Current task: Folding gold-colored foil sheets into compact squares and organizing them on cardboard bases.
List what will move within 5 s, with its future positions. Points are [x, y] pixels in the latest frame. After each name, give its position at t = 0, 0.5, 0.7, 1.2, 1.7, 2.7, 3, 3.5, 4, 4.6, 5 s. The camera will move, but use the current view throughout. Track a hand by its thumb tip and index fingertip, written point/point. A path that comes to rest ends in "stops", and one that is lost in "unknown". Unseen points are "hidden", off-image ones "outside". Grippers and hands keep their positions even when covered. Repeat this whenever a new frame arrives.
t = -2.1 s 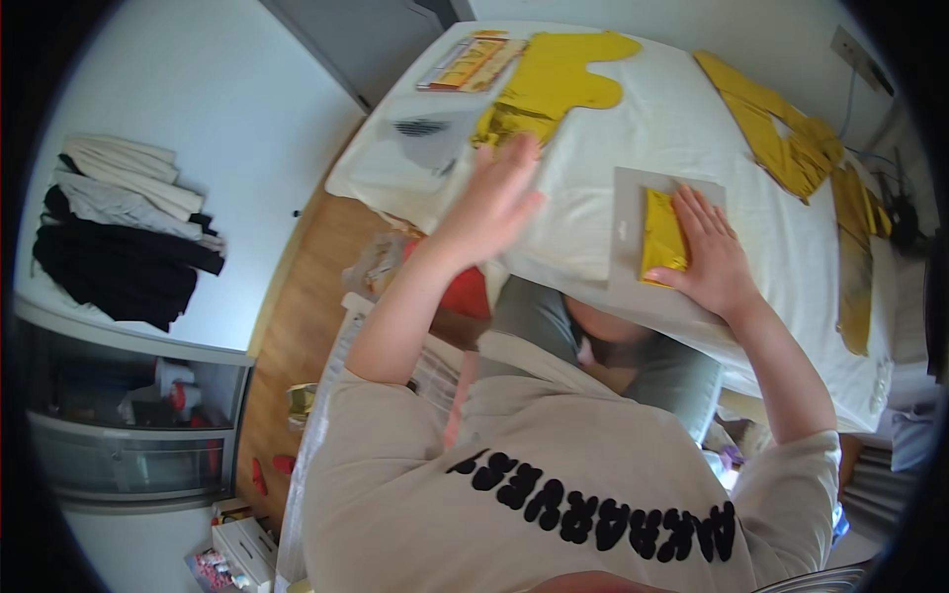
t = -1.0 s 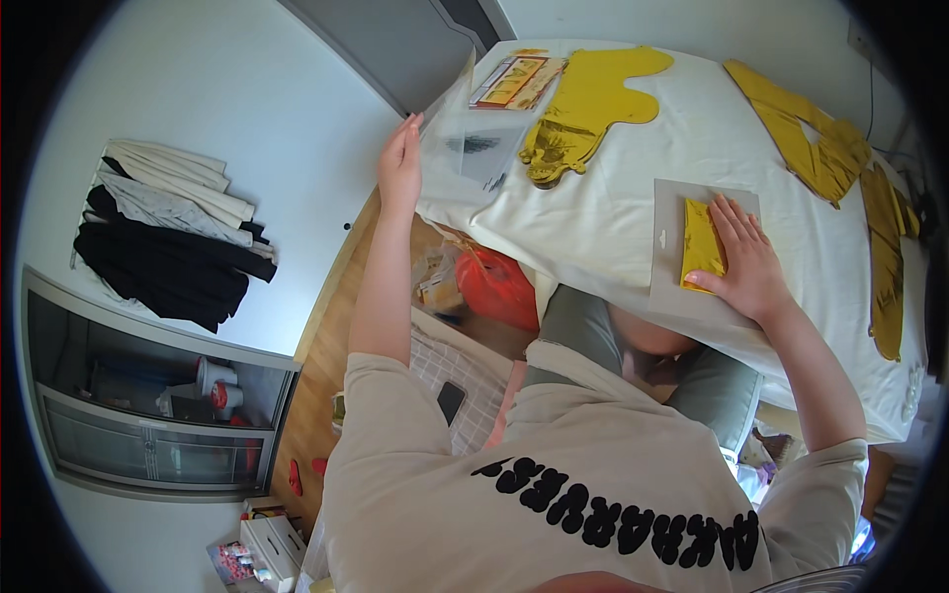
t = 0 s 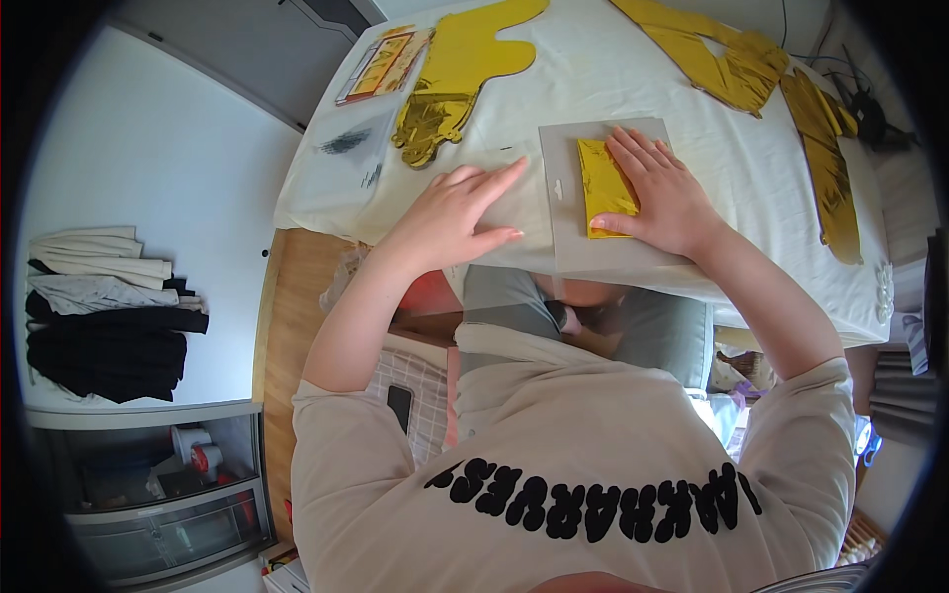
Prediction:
folded gold foil square: [618, 188] [618, 188] [618, 188] [687, 199] [686, 206] [685, 222] [668, 220] [632, 215] [622, 217] [616, 216] [592, 213]
grey cardboard backing card: [612, 196] [612, 196] [612, 196] [673, 204] [674, 211] [675, 224] [657, 223] [623, 220] [613, 220] [605, 218] [583, 215]
clear plastic bag with warning text: [504, 237] [496, 213] [500, 202] [556, 186] [549, 190] [568, 205] [566, 207] stops
left hand: [511, 228]/[524, 176] [557, 222]/[542, 157] [573, 238]/[561, 163] [621, 207]/[597, 137] [582, 211]/[576, 164] [620, 213]/[617, 171] [618, 217]/[619, 173] [617, 228]/[615, 166] [619, 228]/[607, 164] stops
right hand: [594, 224]/[617, 135] [595, 223]/[618, 135] [603, 231]/[630, 143] [655, 221]/[691, 148] unknown

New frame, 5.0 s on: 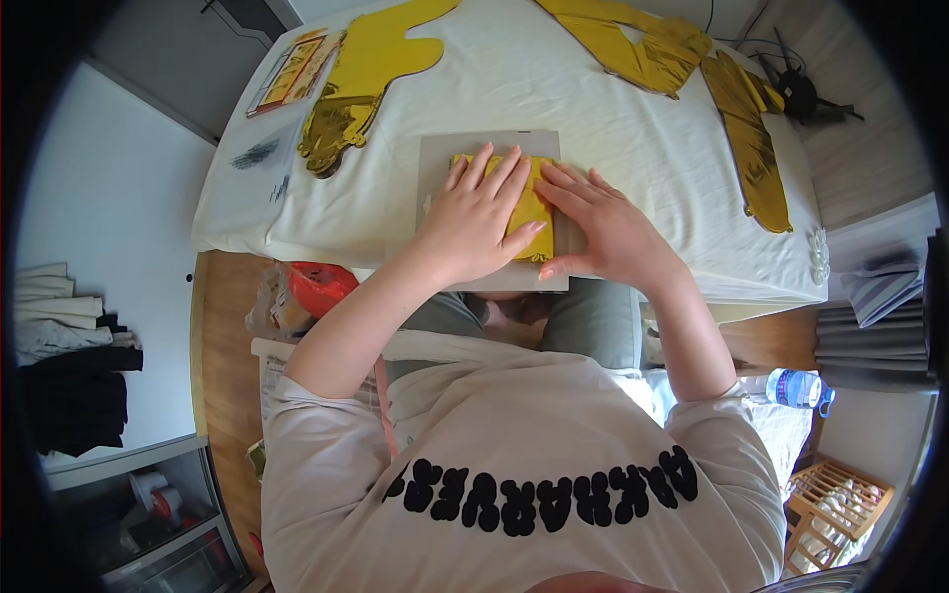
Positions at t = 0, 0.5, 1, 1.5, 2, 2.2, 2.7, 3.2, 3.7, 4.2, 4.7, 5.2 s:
folded gold foil square: [500, 208] [479, 208] [527, 252] [519, 248] [525, 242] [525, 244] [526, 246] [528, 245] [515, 272] [509, 296] [515, 314] [529, 298]
grey cardboard backing card: [491, 211] [477, 209] [524, 252] [516, 251] [525, 247] [525, 244] [528, 244] [529, 242] [521, 274] [515, 297] [520, 313] [536, 303]
clear plastic bag with warning text: [469, 209] [471, 209] [521, 252] [516, 251] [525, 247] [525, 245] [528, 245] [529, 244] [517, 276] [510, 300] [513, 315] [528, 304]
left hand: [535, 226]/[521, 159] [533, 226]/[521, 151] [557, 294]/[599, 196] [401, 349]/[397, 361] [519, 319]/[540, 307] [526, 325]/[545, 302] [515, 314]/[528, 287] [513, 317]/[525, 300] [481, 322]/[499, 311] [461, 346]/[476, 336] [457, 361]/[472, 346] [468, 336]/[479, 330]
right hand: [541, 279]/[538, 177] [525, 270]/[520, 177] [587, 307]/[579, 260] [572, 316]/[570, 270] [572, 321]/[569, 275] [573, 315]/[570, 276] [574, 318]/[570, 287] [585, 325]/[582, 291] [630, 248]/[629, 223] [600, 245]/[593, 254] [602, 280]/[606, 283] [613, 267]/[605, 259]

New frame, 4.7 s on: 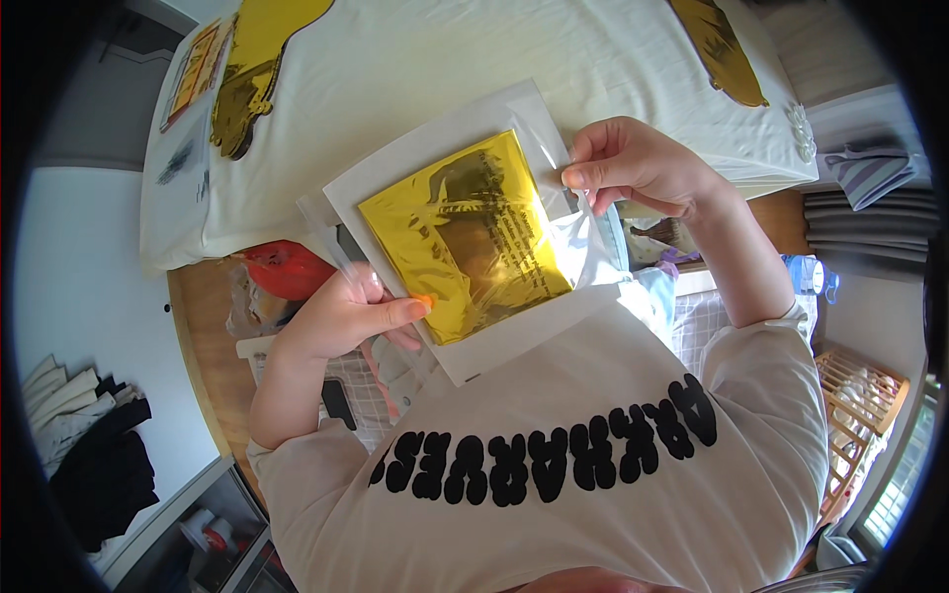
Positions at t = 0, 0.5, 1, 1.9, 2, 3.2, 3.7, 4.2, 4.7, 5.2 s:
folded gold foil square: [467, 236] [480, 213] [512, 112] [532, 108] [529, 110] [534, 108] [533, 100] stops
grey cardboard backing card: [473, 233] [491, 218] [512, 115] [533, 109] [530, 111] [533, 110] [530, 102] stops
clear plastic bag with warning text: [466, 237] [482, 221] [509, 120] [532, 118] [530, 120] [536, 119] [535, 111] stops
left hand: [418, 305]/[435, 284] [425, 274]/[439, 264] [506, 191]/[508, 183] [550, 115]/[578, 80] [547, 119]/[578, 83] [562, 148]/[584, 85] [557, 173]/[586, 87] [552, 173]/[586, 81] [550, 165]/[578, 70] [546, 152]/[559, 60]
right hand: [561, 176]/[568, 179] [571, 159]/[561, 153] [546, 50]/[532, 37] [576, 174]/[568, 141] [576, 184]/[568, 146] [589, 196]/[582, 165] [583, 217]/[589, 156] [578, 210]/[591, 129] [586, 213]/[596, 131] [739, 51]/[735, 42]

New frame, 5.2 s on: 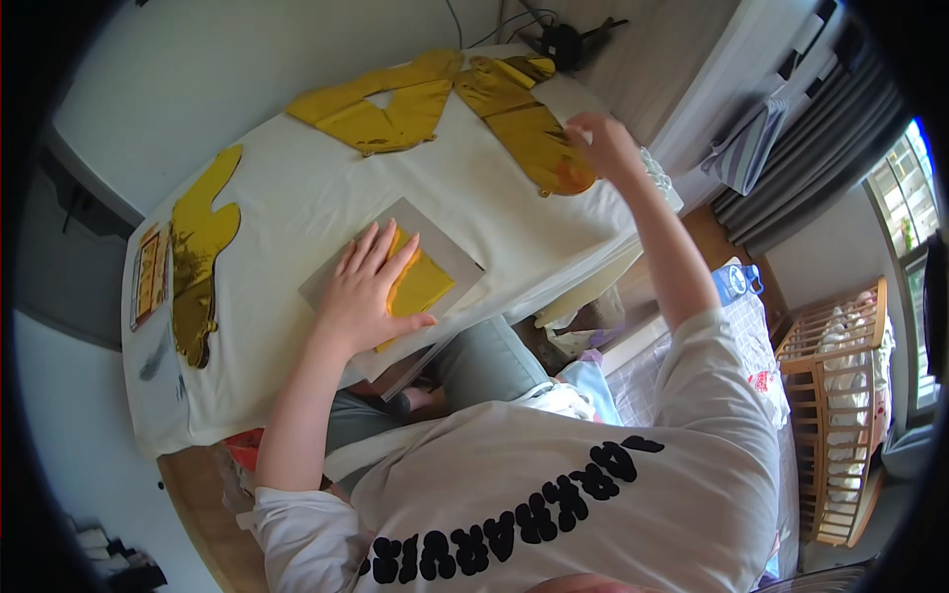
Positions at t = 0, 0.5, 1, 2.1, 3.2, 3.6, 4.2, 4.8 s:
left hand: [427, 317]/[414, 236] [433, 301]/[422, 236] [432, 288]/[425, 234] [431, 282]/[424, 230] [441, 294]/[416, 226] [386, 263]/[373, 205] [377, 377]/[410, 393] [388, 376]/[419, 386]
right hand: [572, 137]/[568, 128] [595, 98]/[592, 97] [589, 98]/[584, 89] [481, 280]/[484, 269] [482, 277]/[480, 263] [497, 290]/[489, 274] [420, 390]/[403, 382] [415, 395]/[402, 388]

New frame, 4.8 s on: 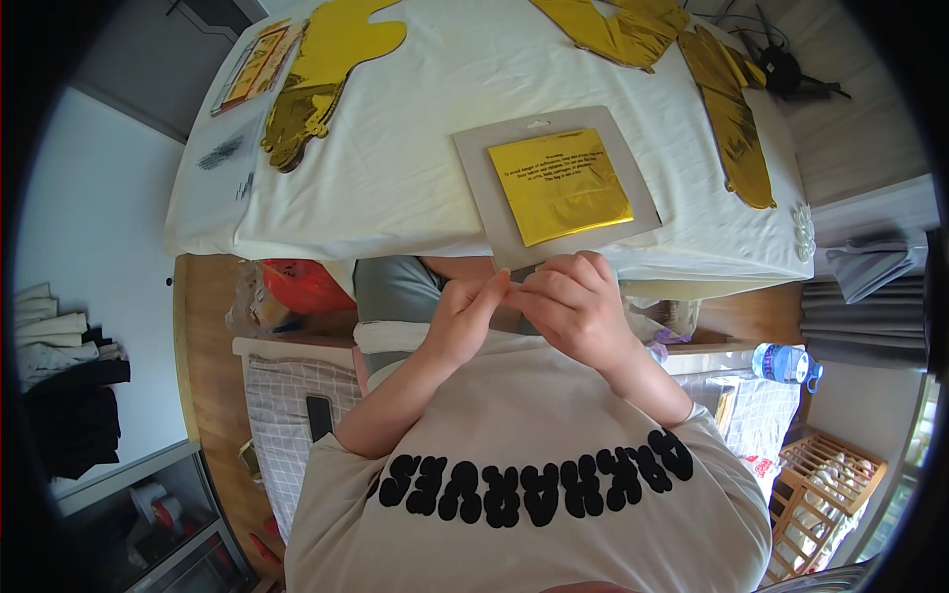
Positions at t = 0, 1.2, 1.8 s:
folded gold foil square: [559, 185] [538, 206] [539, 208]
grey cardboard backing card: [556, 187] [538, 208] [539, 208]
clear plastic bag with warning text: [558, 191] [538, 212] [539, 209]
left hand: [501, 272]/[522, 297] [432, 281]/[452, 275] [472, 285]/[476, 260]
right hand: [523, 305]/[517, 292] [716, 296]/[730, 258] [615, 283]/[620, 266]

